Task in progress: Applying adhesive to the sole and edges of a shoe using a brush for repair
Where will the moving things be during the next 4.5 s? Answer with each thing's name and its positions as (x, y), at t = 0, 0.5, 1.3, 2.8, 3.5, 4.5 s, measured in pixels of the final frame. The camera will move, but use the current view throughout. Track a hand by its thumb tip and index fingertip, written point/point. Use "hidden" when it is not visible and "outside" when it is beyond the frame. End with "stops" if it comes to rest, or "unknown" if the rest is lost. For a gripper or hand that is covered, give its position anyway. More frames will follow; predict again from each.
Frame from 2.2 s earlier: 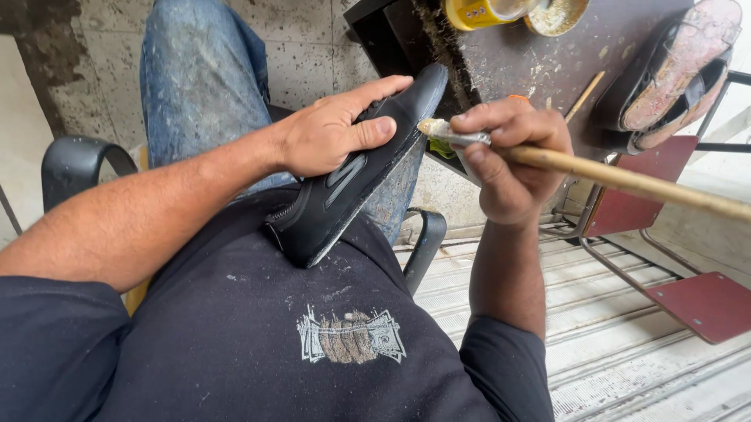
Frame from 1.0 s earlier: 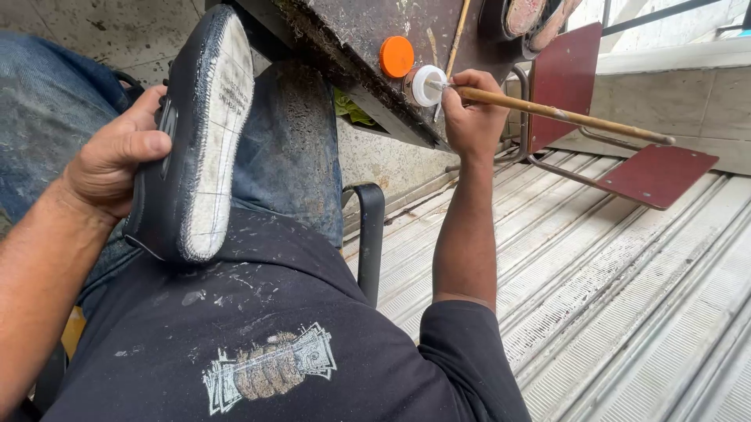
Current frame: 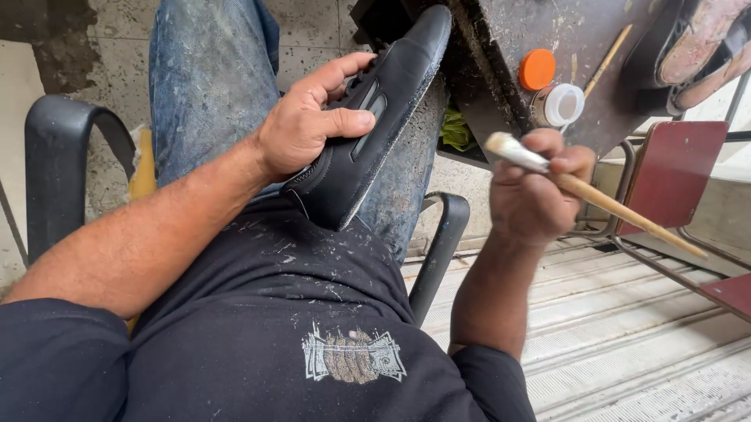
black sneaker with white stitched underside: (373, 123) (382, 166) (378, 174) (367, 160) (368, 169) (368, 202)
long wooden-handled glue brush: (598, 199) (580, 255) (582, 262) (529, 324) (539, 324) (580, 297)
left hand: (367, 121)/(374, 60) (384, 164)/(393, 97) (382, 164)/(389, 101) (373, 149)/(375, 93) (375, 158)/(381, 104) (373, 194)/(389, 134)
right hand: (526, 178)/(556, 168) (475, 206)/(495, 199) (467, 207)/(486, 203) (401, 271)/(420, 268) (416, 264)/(427, 266) (475, 225)/(486, 229)

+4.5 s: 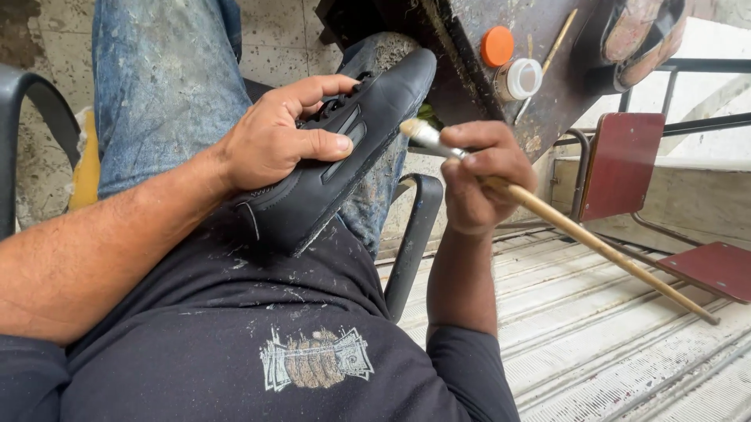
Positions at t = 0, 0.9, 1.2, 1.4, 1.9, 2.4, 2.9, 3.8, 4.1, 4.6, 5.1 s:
black sneaker with white stitched underside: (340, 158) (339, 168) (337, 168) (334, 164) (332, 163) (336, 154) (340, 128) (349, 137) (346, 119) (351, 118) (356, 102)
long wooden-handled glue brush: (561, 223) (580, 194) (577, 198) (572, 258) (567, 220) (556, 242) (496, 274) (539, 174) (538, 170) (512, 184) (685, 114)
left hand: (345, 146)/(359, 88) (341, 160)/(364, 101) (340, 161)/(364, 104) (343, 157)/(366, 102) (341, 155)/(358, 98) (345, 147)/(357, 92) (346, 120)/(348, 64) (328, 88)/(356, 119) (304, 182)/(300, 93) (315, 165)/(310, 94) (330, 144)/(331, 58)
right hand: (451, 165)/(463, 168) (484, 138)/(497, 140) (475, 151)/(490, 153) (434, 191)/(446, 198) (426, 186)/(440, 185) (438, 166)/(459, 165) (360, 247)/(378, 249) (432, 117)/(441, 122) (445, 108)/(451, 115) (380, 136)/(384, 135) (554, 82)/(562, 75)

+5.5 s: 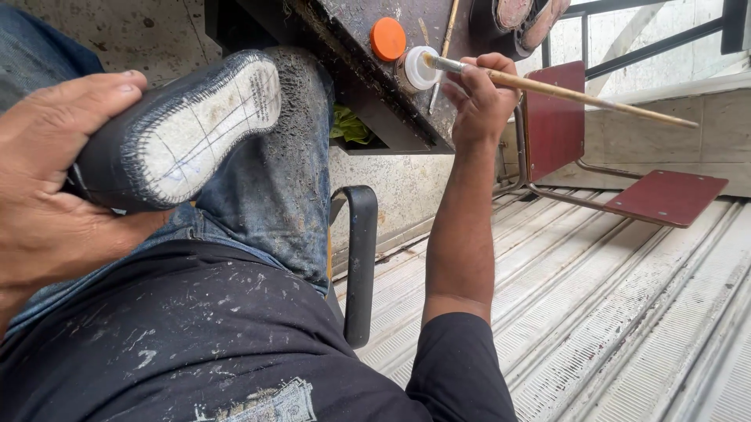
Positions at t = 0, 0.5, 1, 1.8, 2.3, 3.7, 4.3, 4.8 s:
black sneaker with white stitched underside: (188, 131) (206, 130) (200, 125) (205, 139) (220, 147) (200, 138) (211, 152) (220, 160)
long wooden-handled glue brush: (561, 93) (504, 159) (444, 154) (442, 195) (456, 291) (443, 198) (447, 155) (445, 289)
left hand: (190, 180)/(135, 85) (210, 162)/(193, 111) (176, 166)/(204, 137) (183, 161)/(208, 130) (214, 201)/(212, 130) (185, 169)/(209, 141) (190, 176)/(213, 143) (212, 204)/(197, 163)
right hand: (466, 69)/(479, 64) (497, 135)/(455, 139) (327, 154)/(343, 143) (318, 188)/(343, 175) (303, 247)/(330, 237) (324, 204)/(352, 190) (331, 162)/(351, 145) (292, 256)/(309, 260)

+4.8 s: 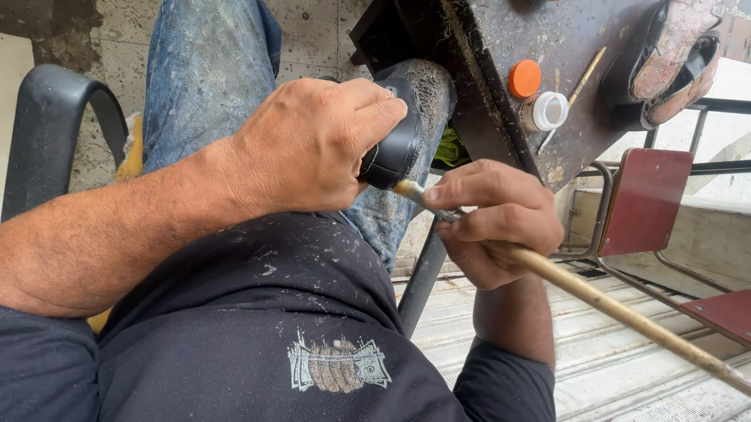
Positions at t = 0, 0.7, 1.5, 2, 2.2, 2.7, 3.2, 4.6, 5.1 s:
black sneaker with white stitched underside: (393, 135) (391, 131) (356, 114) (357, 108) (363, 109) (404, 125) (406, 129) (418, 115) (428, 81)
long wooden-handled glue brush: (581, 291) (602, 251) (727, 159) (688, 161) (667, 158) (651, 180) (662, 169) (667, 215) (671, 173)
left hand: (367, 168)/(380, 132) (369, 163)/(379, 125) (352, 128)/(359, 85) (345, 119)/(360, 86) (351, 122)/(364, 96) (385, 149)/(382, 112) (384, 150)/(384, 121) (385, 138)/(394, 106) (402, 107)/(433, 82)
right hand: (444, 224)/(452, 233) (467, 188)/(489, 188) (582, 125)/(591, 117) (589, 121)/(600, 119) (605, 112)/(605, 122) (504, 165)/(534, 146) (510, 144)/(540, 135) (511, 181)/(560, 170) (530, 145)/(567, 137)

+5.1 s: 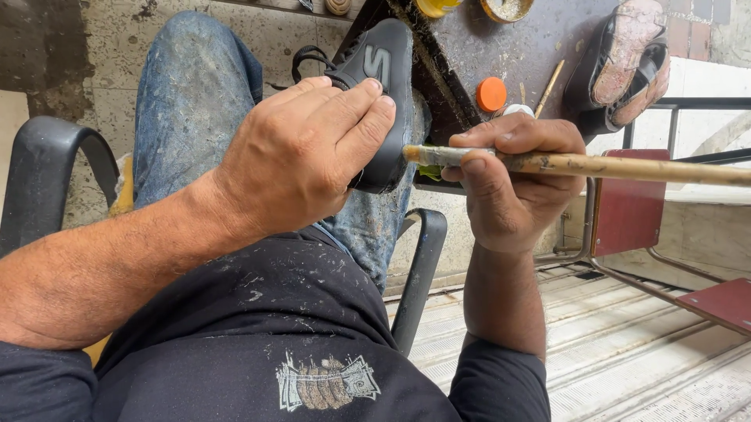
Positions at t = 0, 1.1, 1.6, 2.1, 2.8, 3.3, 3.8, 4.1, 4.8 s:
black sneaker with white stitched underside: (381, 103) (367, 147) (371, 170) (367, 183) (363, 199) (370, 188) (399, 146) (415, 132) (403, 140)
long wooden-handled glue brush: (598, 166) (575, 245) (591, 193) (596, 174) (589, 179) (581, 174) (602, 160) (584, 239) (559, 231)
left hand: (360, 128)/(387, 104) (346, 181)/(366, 137) (354, 188)/(355, 161) (351, 197)/(350, 174) (364, 202)/(348, 169) (363, 194)/(351, 166) (381, 168)/(379, 138) (406, 173)/(393, 116) (362, 181)/(351, 140)
right hand: (476, 152)/(509, 142) (442, 229)/(450, 234) (478, 183)/(498, 185) (480, 169)/(503, 159) (471, 163)/(493, 164) (462, 182)/(492, 165) (493, 146)/(522, 138) (458, 179)/(472, 183) (469, 140)/(472, 149)

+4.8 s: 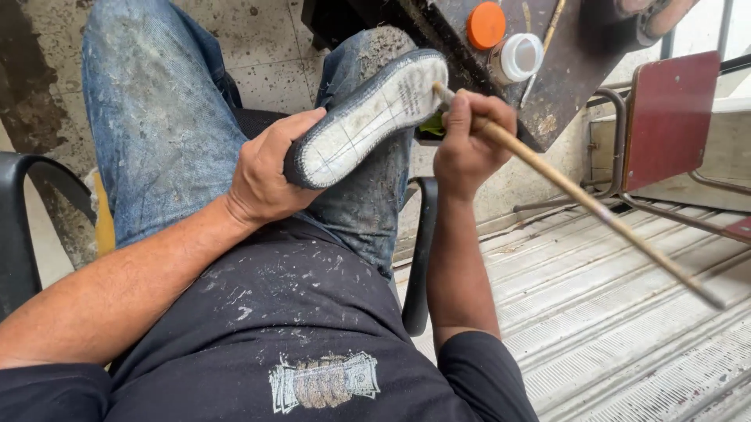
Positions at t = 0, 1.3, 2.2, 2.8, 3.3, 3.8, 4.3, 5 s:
black sneaker with white stitched underside: (366, 117) outside outside outside outside outside hidden hidden
long wooden-handled glue brush: (577, 195) (433, 121) (433, 110) (433, 99) (431, 95) (453, 126) (611, 261) (703, 220)
black sneaker with white stitched underside: hidden hidden outside outside outside outside outside (365, 139)
left hand: (338, 164)/(316, 119) outside outside outside outside outside (5, 100)/outside (318, 197)/(296, 128)
right hand: (459, 94)/(462, 106) (341, 159)/(353, 158) (343, 146)/(356, 145) (348, 137)/(358, 134) (347, 131)/(357, 132) (357, 148)/(367, 141) (529, 214)/(556, 207) (572, 127)/(591, 123)

